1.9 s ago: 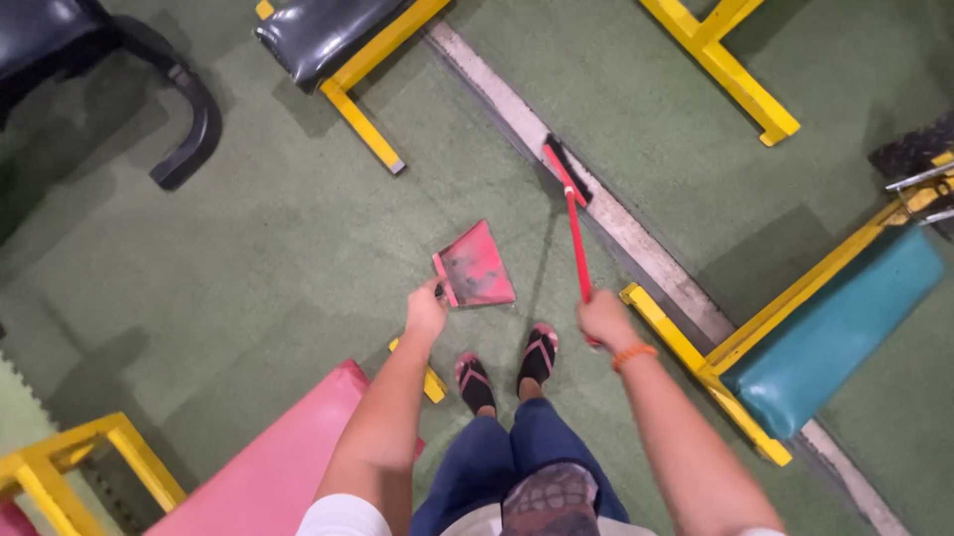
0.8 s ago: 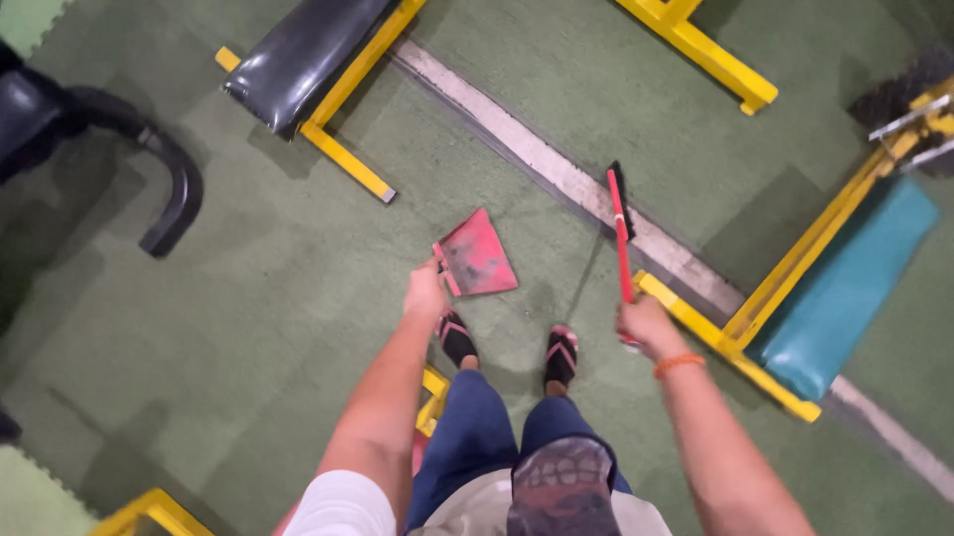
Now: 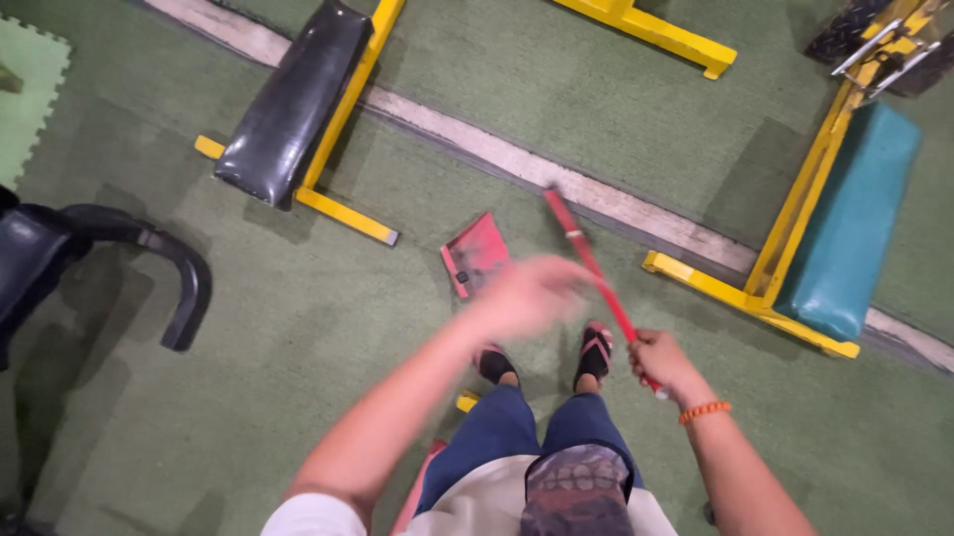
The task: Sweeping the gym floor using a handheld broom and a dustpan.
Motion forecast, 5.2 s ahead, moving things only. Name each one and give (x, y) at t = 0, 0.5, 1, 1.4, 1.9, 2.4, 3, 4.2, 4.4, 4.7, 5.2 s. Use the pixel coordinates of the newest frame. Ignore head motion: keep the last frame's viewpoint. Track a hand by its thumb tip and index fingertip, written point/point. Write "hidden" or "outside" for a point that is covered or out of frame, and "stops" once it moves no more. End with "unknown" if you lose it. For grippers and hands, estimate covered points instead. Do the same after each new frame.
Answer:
red broom with black bristles: (595, 274) (539, 287) (608, 258) (528, 286) (569, 251) (509, 255) (496, 199) (481, 200) (498, 221) (496, 212) (456, 206)
red long-handled dustpan: (475, 256) (475, 256) (475, 256) (484, 265) (479, 248) (465, 243) (436, 219) (435, 203) (434, 196) (433, 199) (384, 167)
right hand: (630, 342)/(622, 345) (564, 340)/(560, 344) (603, 330)/(600, 334) (568, 346)/(563, 346) (570, 325)/(571, 328) (567, 314)/(556, 313) (508, 271)/(521, 262) (555, 251)/(548, 244) (588, 270)/(575, 264) (576, 276)/(569, 282) (495, 313)/(487, 309)

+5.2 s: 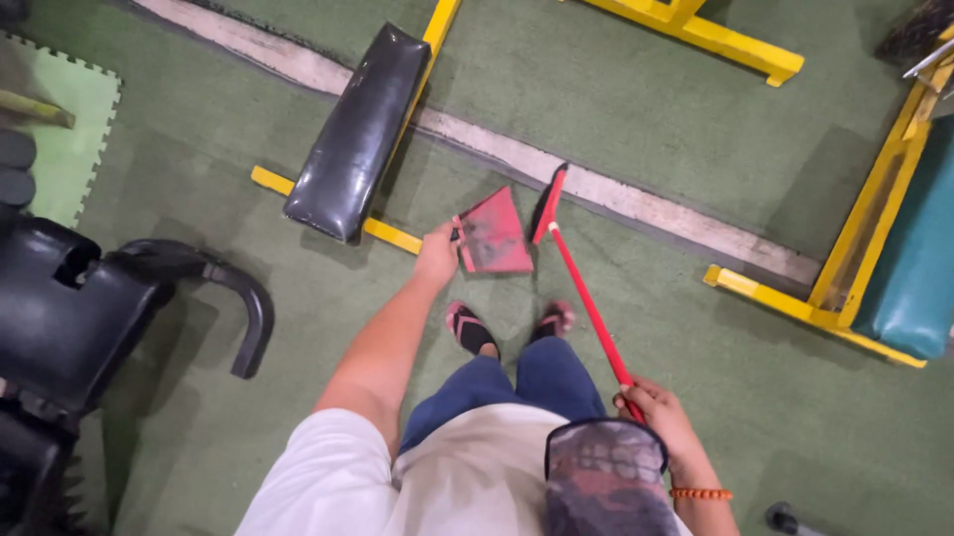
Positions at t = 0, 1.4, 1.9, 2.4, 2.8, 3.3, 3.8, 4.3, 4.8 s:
red broom with black bristles: (577, 278) (499, 257) (538, 250) (416, 190) (531, 253) (389, 199) (505, 221) (421, 196) (480, 197)
red long-handled dustpan: (493, 235) (422, 161) (413, 143) (411, 145) (428, 168) (416, 155) (403, 153) stops
left hand: (454, 245)/(458, 224) (380, 159)/(394, 139) (376, 151)/(389, 146) (376, 153)/(388, 153) (376, 169)/(386, 166) (375, 161)/(385, 158) (380, 160)/(384, 140) (379, 157)/(385, 145) (372, 163)/(382, 151)
right hand: (631, 391)/(617, 383) (483, 333)/(487, 329) (501, 293)/(496, 298) (416, 266)/(412, 267) (481, 290)/(474, 290) (380, 270)/(379, 268) (469, 276)/(468, 278) (421, 264)/(415, 263) (439, 249)/(442, 252)

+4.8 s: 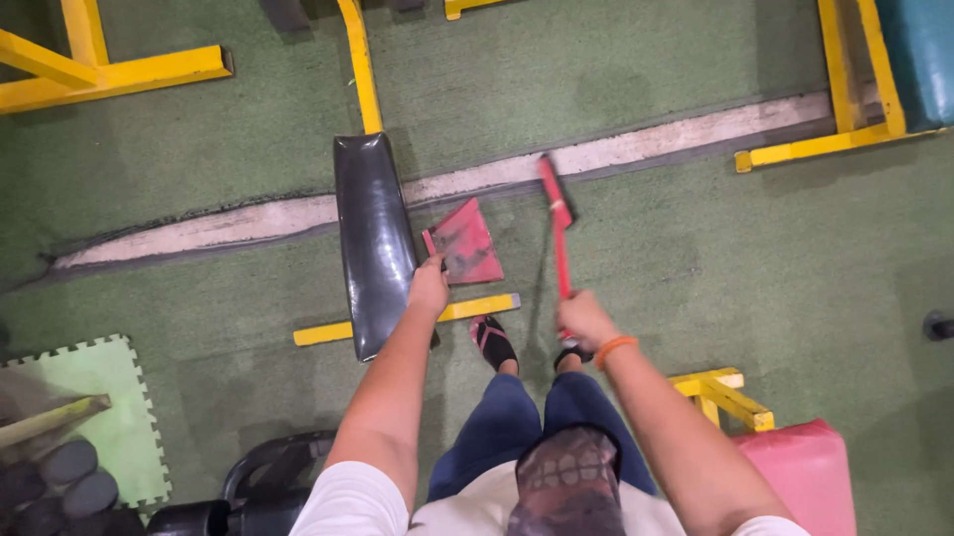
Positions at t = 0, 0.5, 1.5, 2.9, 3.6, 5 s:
red broom with black bristles: (560, 243) (519, 290) (675, 157) (515, 34) outside outside
red long-handled dustpan: (464, 246) (467, 256) (556, 163) (439, 134) (438, 87) (421, 72)
left hand: (445, 275)/(445, 259) (442, 270)/(438, 258) (494, 191)/(485, 182) (418, 166)/(409, 164) (424, 137)/(416, 136) (423, 98)/(413, 102)
right hand: (558, 312)/(557, 311) (570, 342)/(566, 352) (751, 212)/(726, 203) (632, 116)/(618, 102) outside outside

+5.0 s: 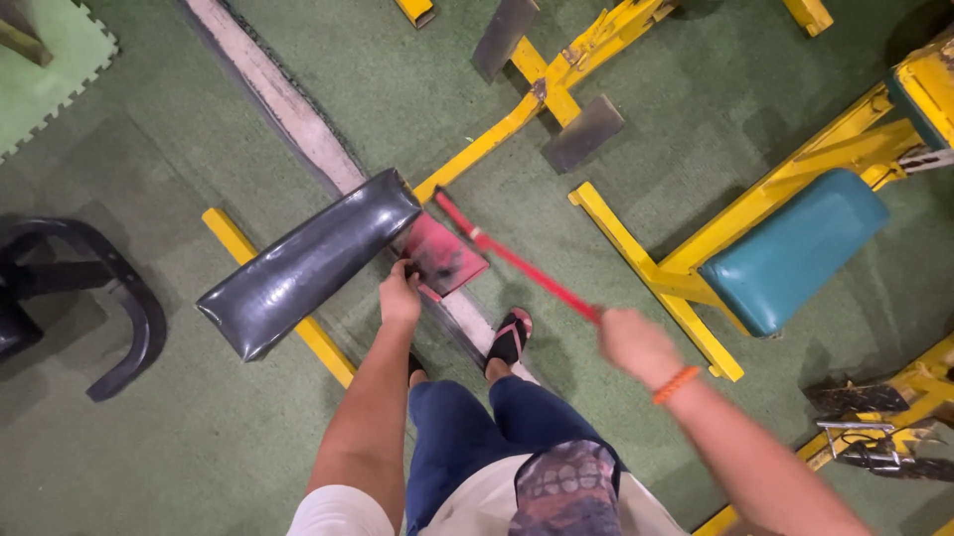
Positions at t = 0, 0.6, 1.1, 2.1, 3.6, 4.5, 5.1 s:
red broom with black bristles: (514, 259) (473, 283) (550, 232) (520, 228) (431, 319) (512, 310) (459, 357)
red long-handled dustpan: (438, 258) (431, 253) (413, 269) (404, 268) (404, 279) (449, 265) (436, 278)
left hand: (414, 274)/(410, 264) (409, 277)/(403, 265) (386, 282)/(378, 272) (378, 288)/(373, 276) (380, 297)/(375, 285) (430, 288)/(428, 274) (430, 310)/(430, 283)
right hand: (605, 339)/(605, 340) (506, 336)/(516, 348) (590, 310)/(589, 317) (553, 305)/(553, 317) (515, 394)/(514, 391) (506, 394)/(509, 394) (459, 487)/(466, 486)

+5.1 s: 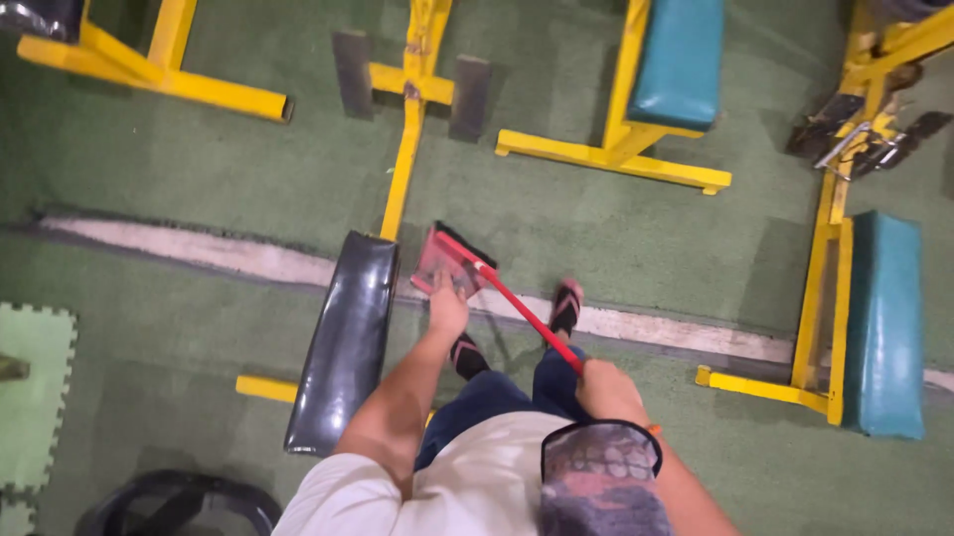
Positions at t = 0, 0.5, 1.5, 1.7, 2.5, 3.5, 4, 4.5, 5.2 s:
red broom with black bristles: (510, 296) (594, 288) (548, 298) (542, 300) (645, 266) (616, 246) (585, 248) (507, 269) (673, 228)
red long-handled dustpan: (449, 265) (468, 270) (453, 271) (452, 268) (470, 231) (477, 215) (477, 216) (466, 218) (504, 198)
left hand: (463, 291)/(447, 273) (474, 307)/(445, 284) (448, 289)/(433, 279) (446, 288)/(433, 286) (446, 245)/(439, 241) (464, 244)/(459, 232) (465, 251)/(459, 240) (455, 249)/(444, 242) (467, 199)/(455, 202)
right hand: (586, 383)/(592, 382) (627, 377)/(624, 378) (540, 389)/(544, 385) (524, 386)/(528, 386) (665, 334)/(663, 332) (657, 333)/(656, 335) (547, 328)/(565, 328) (537, 362)/(539, 353) (694, 298)/(691, 304)

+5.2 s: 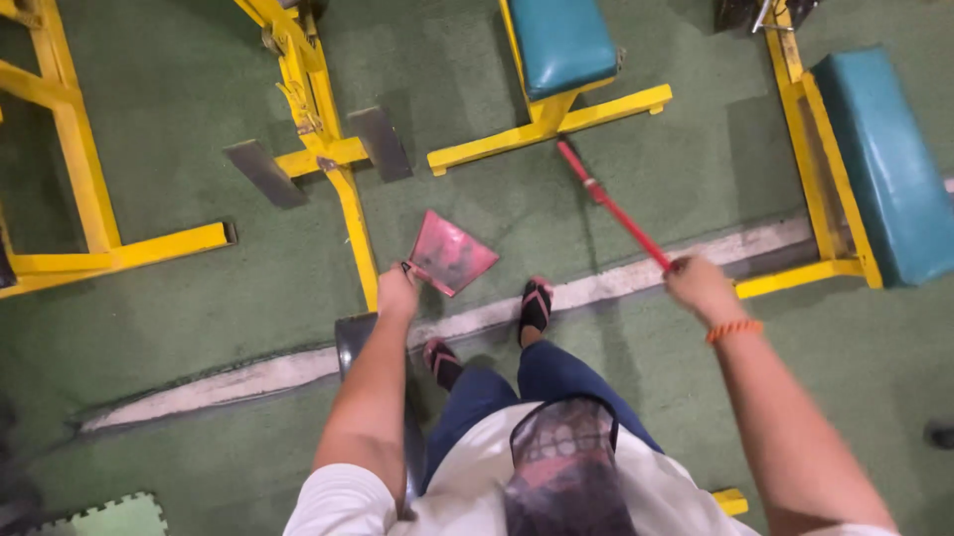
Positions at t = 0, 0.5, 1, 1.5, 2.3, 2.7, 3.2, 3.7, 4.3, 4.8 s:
red broom with black bristles: (619, 214) (552, 212) (540, 233) (590, 213) (568, 241) (488, 278) (506, 256) (476, 280) (601, 190) (471, 272)
red long-handled dustpan: (449, 255) (478, 210) (459, 219) (444, 229) (433, 244) (427, 250) (417, 258) (418, 258) (437, 248) (436, 248)
left hand: (414, 275)/(406, 281) (455, 248)/(444, 254) (418, 243)/(409, 251) (431, 261)/(424, 266) (412, 270)/(417, 258) (410, 304)/(423, 270) (415, 315)/(414, 273) (412, 324)/(418, 275) (433, 330)/(420, 276) (441, 318)/(430, 274)
right hand: (668, 279)/(670, 281) (551, 289)/(559, 280) (639, 294)/(629, 294) (585, 293)/(595, 294) (602, 321)/(604, 321) (498, 355)/(506, 352) (549, 337)/(555, 335) (546, 345)/(547, 345) (629, 241)/(637, 247) (509, 339)/(514, 338)

